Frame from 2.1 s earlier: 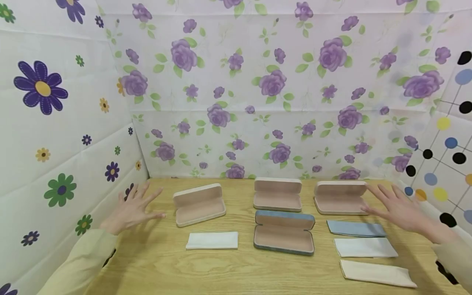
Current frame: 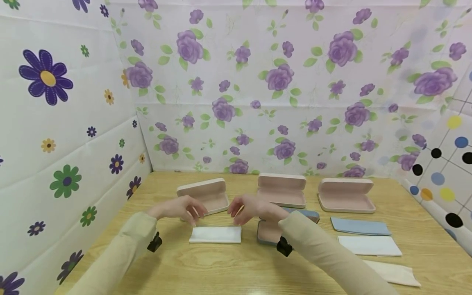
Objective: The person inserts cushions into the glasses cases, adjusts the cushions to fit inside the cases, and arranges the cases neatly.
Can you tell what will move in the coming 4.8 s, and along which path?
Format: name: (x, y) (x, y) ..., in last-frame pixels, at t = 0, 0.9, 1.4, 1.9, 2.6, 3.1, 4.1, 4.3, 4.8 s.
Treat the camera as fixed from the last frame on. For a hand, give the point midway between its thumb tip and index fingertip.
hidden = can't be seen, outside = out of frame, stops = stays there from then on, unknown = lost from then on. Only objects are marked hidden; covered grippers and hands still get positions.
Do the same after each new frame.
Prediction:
white folded cloth: (216, 234) (216, 235) (215, 234) (209, 216) (204, 206) stops
left hand: (200, 217) (199, 226) (197, 228) (192, 211) (188, 199) (189, 201) (188, 205) stops
right hand: (229, 216) (231, 227) (232, 226) (227, 204) (222, 197) stops

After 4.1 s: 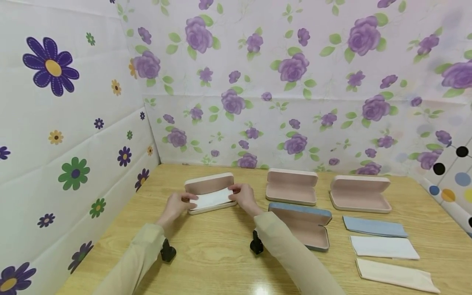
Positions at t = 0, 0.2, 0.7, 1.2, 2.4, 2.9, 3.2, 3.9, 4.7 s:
left hand: (195, 200) (196, 200) (196, 202) (188, 194) (189, 182) (190, 181) (190, 182) (191, 185) (191, 187)
right hand: (226, 191) (226, 192) (226, 192) (228, 185) (224, 175) (225, 176) (225, 176) (226, 180) (227, 180)

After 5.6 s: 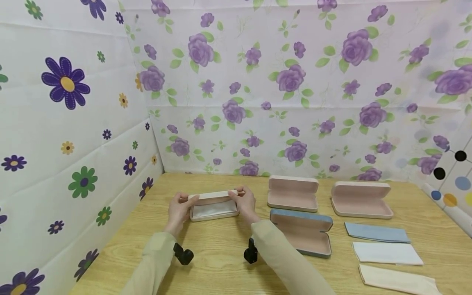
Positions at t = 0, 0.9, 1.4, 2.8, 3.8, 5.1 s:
right hand: (229, 190) (230, 193) (230, 194) (229, 200) (227, 196) (229, 191)

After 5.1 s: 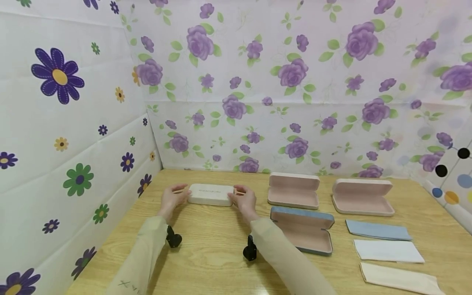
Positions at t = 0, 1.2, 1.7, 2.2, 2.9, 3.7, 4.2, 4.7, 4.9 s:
cream folded cloth: (400, 279) (400, 279) (400, 279) (400, 279) (400, 279) (416, 283) (415, 281) (412, 265) (407, 258)
left hand: (187, 187) (231, 165) (262, 168) (300, 194) (360, 248) (366, 262) (366, 263) (365, 249) (360, 242)
right hand: (229, 189) (266, 156) (298, 163) (342, 203) (401, 254) (420, 268) (426, 268) (413, 249) (406, 241)

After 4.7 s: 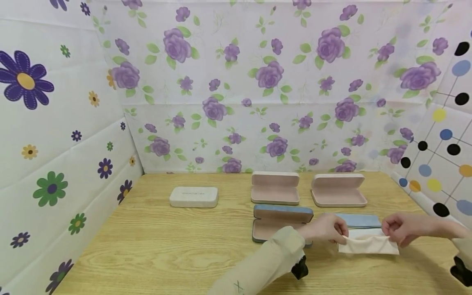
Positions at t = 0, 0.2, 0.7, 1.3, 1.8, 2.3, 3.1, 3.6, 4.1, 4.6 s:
cream folded cloth: (368, 244) (363, 239) (350, 227) (328, 222) (309, 223) (296, 226) (284, 232) (282, 231) (282, 233) (281, 229)
left hand: (340, 239) (336, 232) (331, 221) (305, 213) (285, 214) (272, 223) (259, 226) (257, 224) (254, 221) (251, 207)
right hand: (382, 235) (376, 228) (363, 218) (343, 215) (327, 216) (316, 218) (305, 225) (304, 227) (305, 226) (311, 213)

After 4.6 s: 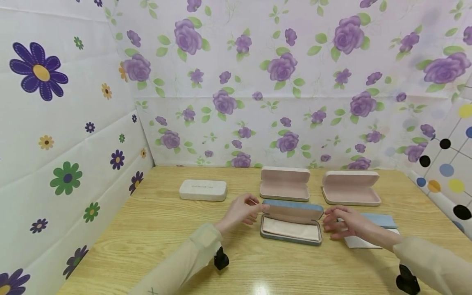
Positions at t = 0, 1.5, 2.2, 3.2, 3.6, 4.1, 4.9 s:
left hand: (260, 203) (268, 201) (267, 197) (266, 202) (265, 204) stops
right hand: (321, 211) (311, 205) (308, 201) (308, 208) (307, 210) stops

